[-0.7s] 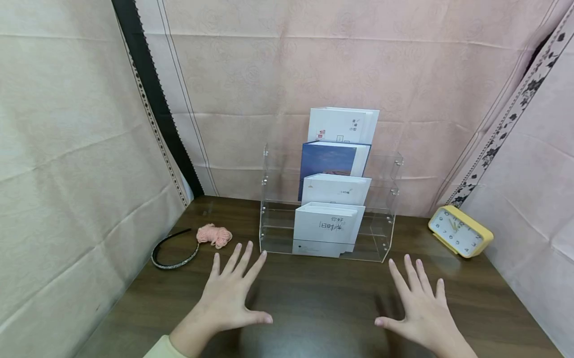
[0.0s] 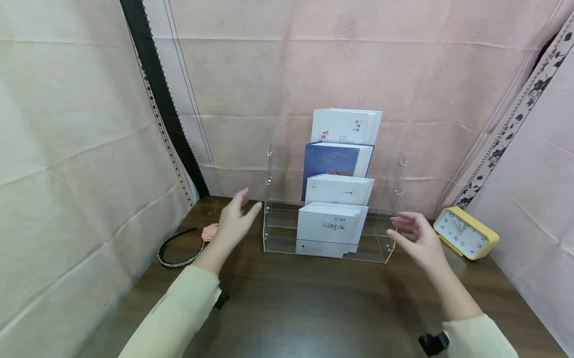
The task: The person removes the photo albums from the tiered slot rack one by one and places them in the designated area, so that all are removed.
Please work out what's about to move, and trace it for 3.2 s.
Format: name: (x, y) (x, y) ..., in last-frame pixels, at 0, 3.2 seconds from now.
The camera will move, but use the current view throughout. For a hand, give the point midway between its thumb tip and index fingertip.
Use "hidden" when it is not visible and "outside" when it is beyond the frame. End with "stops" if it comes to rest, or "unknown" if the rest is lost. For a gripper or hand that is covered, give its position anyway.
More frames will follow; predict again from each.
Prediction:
left hand: (254, 198) (266, 200)
right hand: (390, 226) (515, 272)

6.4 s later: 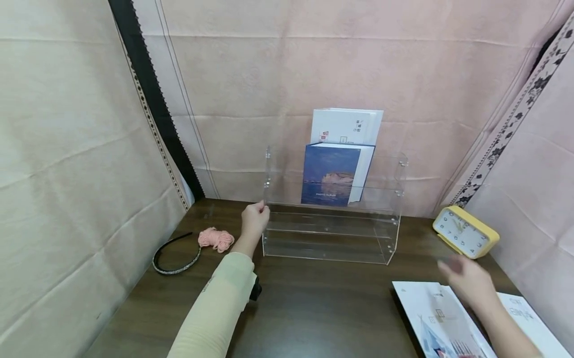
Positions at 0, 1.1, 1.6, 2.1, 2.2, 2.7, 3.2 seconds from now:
blue photo album: (336, 175) (337, 175) (331, 149) (362, 210) (360, 253) (360, 306) (358, 309)
right hand: (442, 261) (355, 168) (348, 133) (380, 191) (372, 232) (373, 283) unknown

